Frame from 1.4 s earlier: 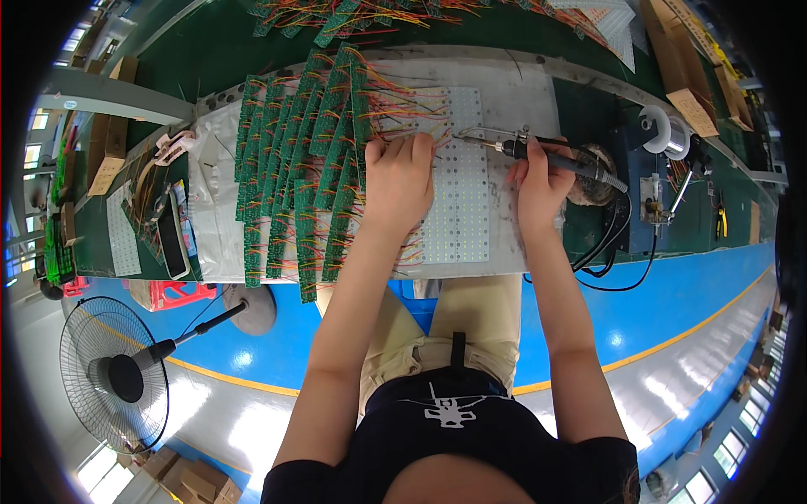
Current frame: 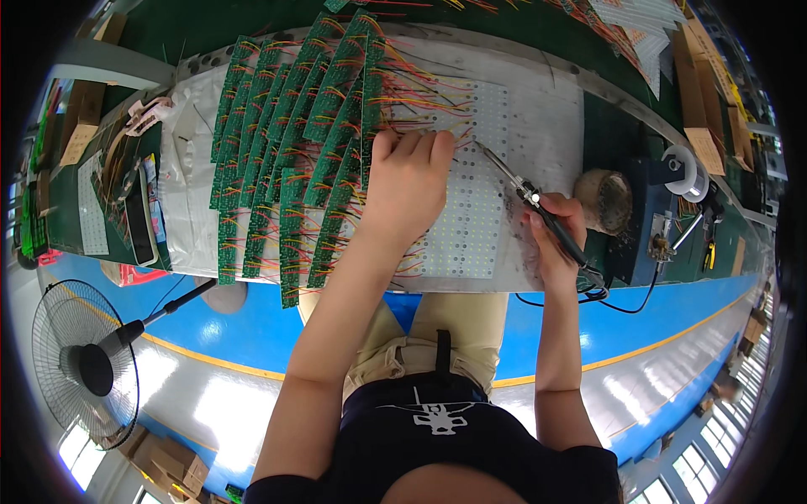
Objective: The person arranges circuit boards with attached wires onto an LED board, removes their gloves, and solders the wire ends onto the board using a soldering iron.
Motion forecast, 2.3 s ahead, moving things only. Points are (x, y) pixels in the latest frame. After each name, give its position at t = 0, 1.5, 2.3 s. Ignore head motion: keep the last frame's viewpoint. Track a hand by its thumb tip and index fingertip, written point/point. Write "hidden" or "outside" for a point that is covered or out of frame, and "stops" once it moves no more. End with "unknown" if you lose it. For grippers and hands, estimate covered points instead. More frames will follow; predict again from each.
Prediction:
soldering iron: (546, 215) (609, 302) (607, 291)
left hand: (444, 153)/(445, 148) (443, 153)/(445, 142) (358, 125)/(343, 130)
right hand: (529, 217)/(542, 204) (606, 295)/(612, 295) (604, 284)/(603, 282)

